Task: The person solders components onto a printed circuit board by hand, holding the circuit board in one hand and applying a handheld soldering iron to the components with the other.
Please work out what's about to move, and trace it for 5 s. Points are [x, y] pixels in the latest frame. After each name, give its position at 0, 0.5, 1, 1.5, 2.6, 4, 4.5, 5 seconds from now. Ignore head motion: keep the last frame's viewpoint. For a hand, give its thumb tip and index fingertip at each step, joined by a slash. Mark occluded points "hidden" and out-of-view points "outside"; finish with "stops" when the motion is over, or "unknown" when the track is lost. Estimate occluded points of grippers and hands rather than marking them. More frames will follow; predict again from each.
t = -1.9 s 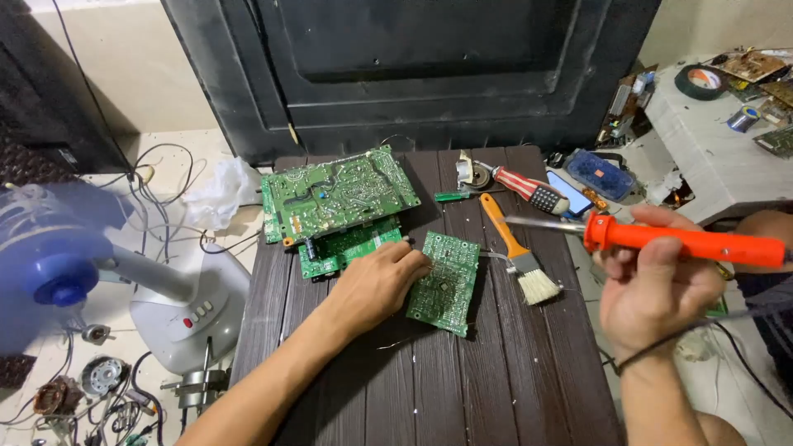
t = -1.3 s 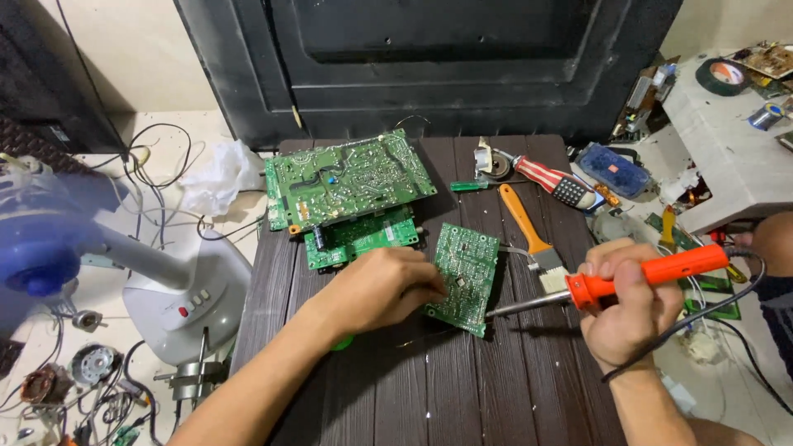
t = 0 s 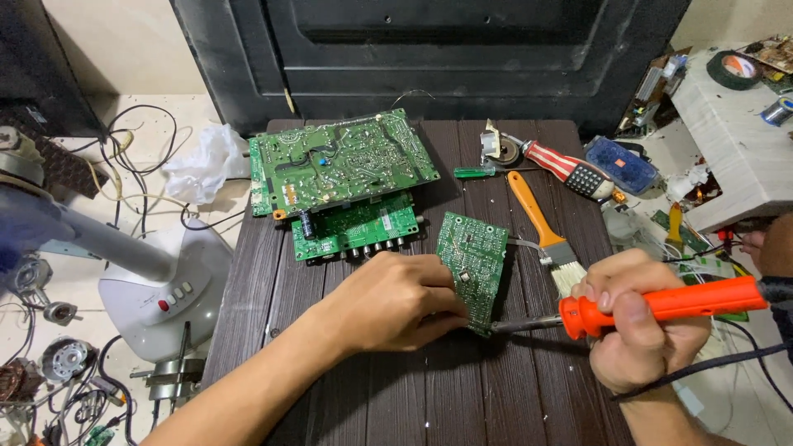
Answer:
orange-handled soldering iron: [623, 310] [620, 311] [622, 310] [621, 310] [622, 312] [640, 312] [634, 313] [630, 318]
left hand: [455, 318]/[458, 313] [456, 318]/[456, 312] [459, 315]/[456, 311] [458, 316]/[458, 313] [461, 317]/[458, 315] [453, 338]/[464, 332] [458, 333]/[458, 329] [459, 333]/[446, 331]
right hand: [625, 300]/[613, 306] [622, 300]/[607, 310] [628, 297]/[612, 305] [628, 299]/[612, 307] [629, 299]/[615, 307] [663, 296]/[648, 305] [655, 299]/[637, 307] [644, 306]/[629, 312]

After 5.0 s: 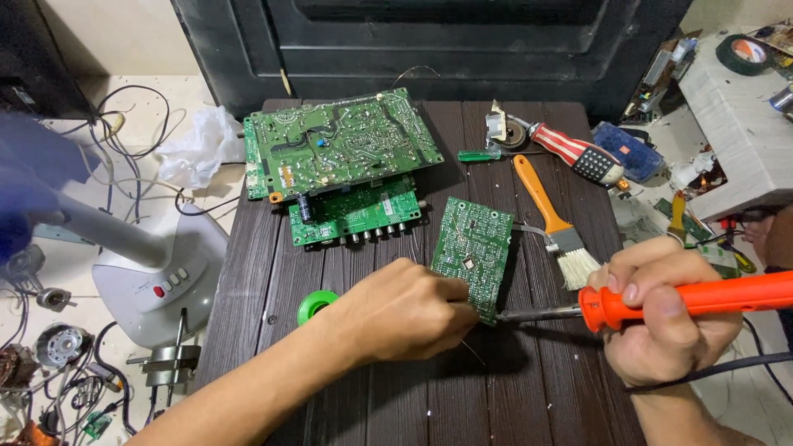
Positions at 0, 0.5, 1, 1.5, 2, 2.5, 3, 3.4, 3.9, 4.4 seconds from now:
orange-handled soldering iron: [642, 305] [636, 305] [634, 305] [632, 303] [632, 303] [629, 304] [627, 307] stops

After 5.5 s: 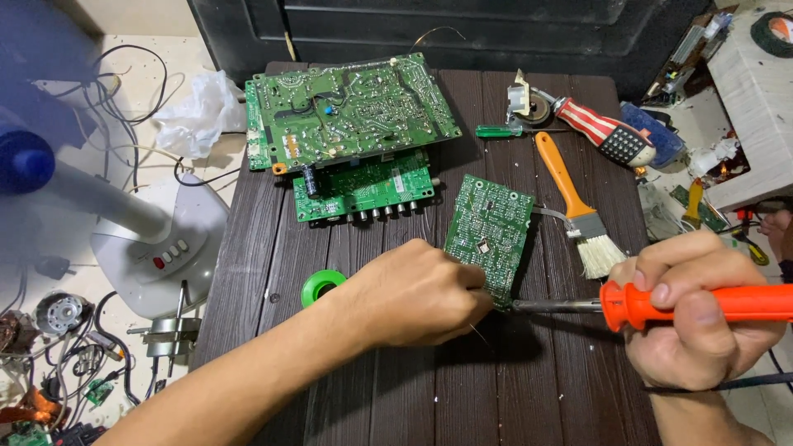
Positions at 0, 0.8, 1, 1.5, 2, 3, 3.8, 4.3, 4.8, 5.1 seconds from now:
orange-handled soldering iron: [655, 305] [652, 306] [651, 306] [652, 307] [652, 306] [657, 307] [658, 308] [682, 299] [690, 304] [696, 305]
left hand: [471, 296]/[453, 300] [472, 295]/[459, 297] [473, 296]/[457, 298] [473, 300]/[469, 298] [475, 300]/[474, 299] [478, 297]/[468, 298] [480, 299]/[470, 299] [477, 318]/[464, 300] [484, 298]/[460, 297] [485, 292]/[459, 298]
right hand: [694, 295]/[669, 301] [688, 299]/[666, 301] [684, 298]/[665, 303] [687, 300]/[665, 303] [687, 299]/[666, 302] [698, 301]/[674, 301] [698, 304]/[680, 303] [758, 303]/[720, 288] [746, 298]/[707, 292] [753, 300]/[712, 293]

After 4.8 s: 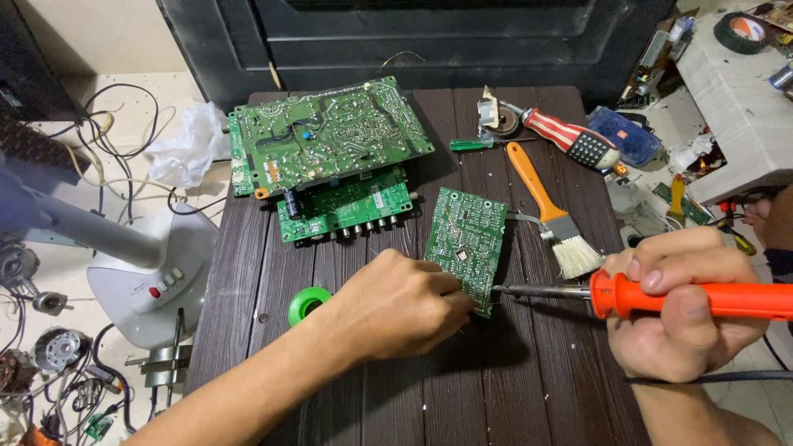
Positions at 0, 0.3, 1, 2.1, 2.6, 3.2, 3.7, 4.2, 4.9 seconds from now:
orange-handled soldering iron: [644, 297] [650, 299] [726, 352] [655, 359] [646, 357] stops
small green circuit board: [465, 249] [466, 250] [473, 251] [479, 238] stops
thin solder wire: hidden hidden [451, 333] [409, 270] stops
left hand: [462, 306]/[439, 307] [462, 300]/[438, 308] [474, 309]/[459, 304] [490, 297]/[501, 285] [492, 303]/[502, 284] [492, 298]/[497, 284] stops
right hand: [689, 288]/[661, 285] [695, 290]/[665, 286] [758, 339]/[730, 336] [652, 395]/[683, 367] [648, 381]/[675, 359] [646, 378]/[671, 359] [647, 381]/[669, 359] [682, 365]/[683, 357] [646, 370]/[677, 357]

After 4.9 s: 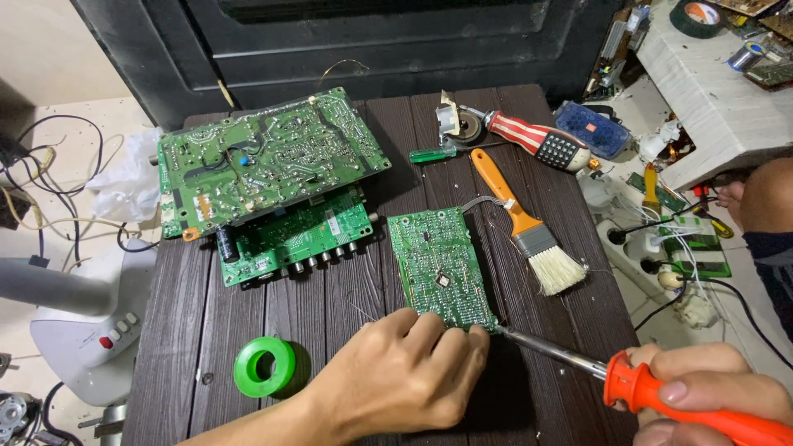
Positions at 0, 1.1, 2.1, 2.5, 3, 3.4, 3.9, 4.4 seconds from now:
right hand: [649, 406]/[683, 391] [656, 417]/[669, 396] [639, 412]/[674, 391] [640, 411]/[680, 397] [656, 422]/[689, 397] [661, 411]/[682, 406] [681, 408]/[698, 388] [644, 414]/[693, 396]

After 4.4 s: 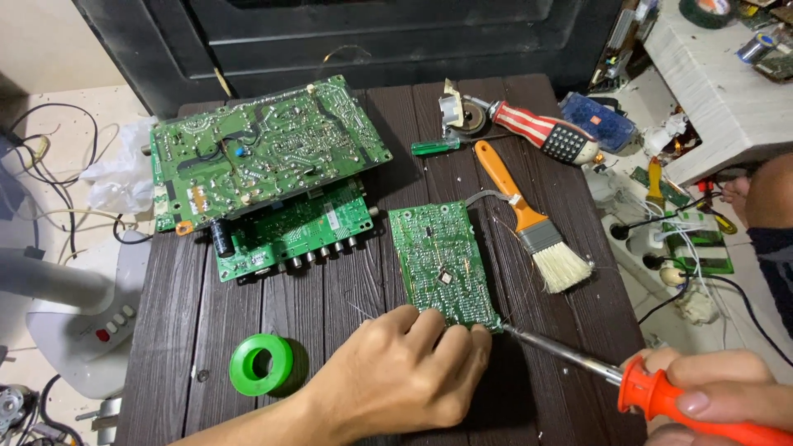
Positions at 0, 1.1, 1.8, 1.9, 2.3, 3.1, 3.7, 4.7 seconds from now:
orange-handled soldering iron: [649, 389] [512, 363] [566, 382] [576, 385] [632, 404] [626, 392] [626, 392] [641, 391]
thin solder wire: [362, 312] [354, 329] [361, 313] [360, 314] [363, 307] [352, 308] stops
left hand: [471, 334]/[467, 321] [465, 315]/[461, 316] [465, 337]/[469, 319] [463, 339]/[472, 321] [466, 343]/[471, 327] [454, 328]/[459, 315] [450, 331]/[456, 318] [450, 336]/[458, 318]
right hand: [647, 416]/[698, 399] [757, 340]/[780, 353] unknown

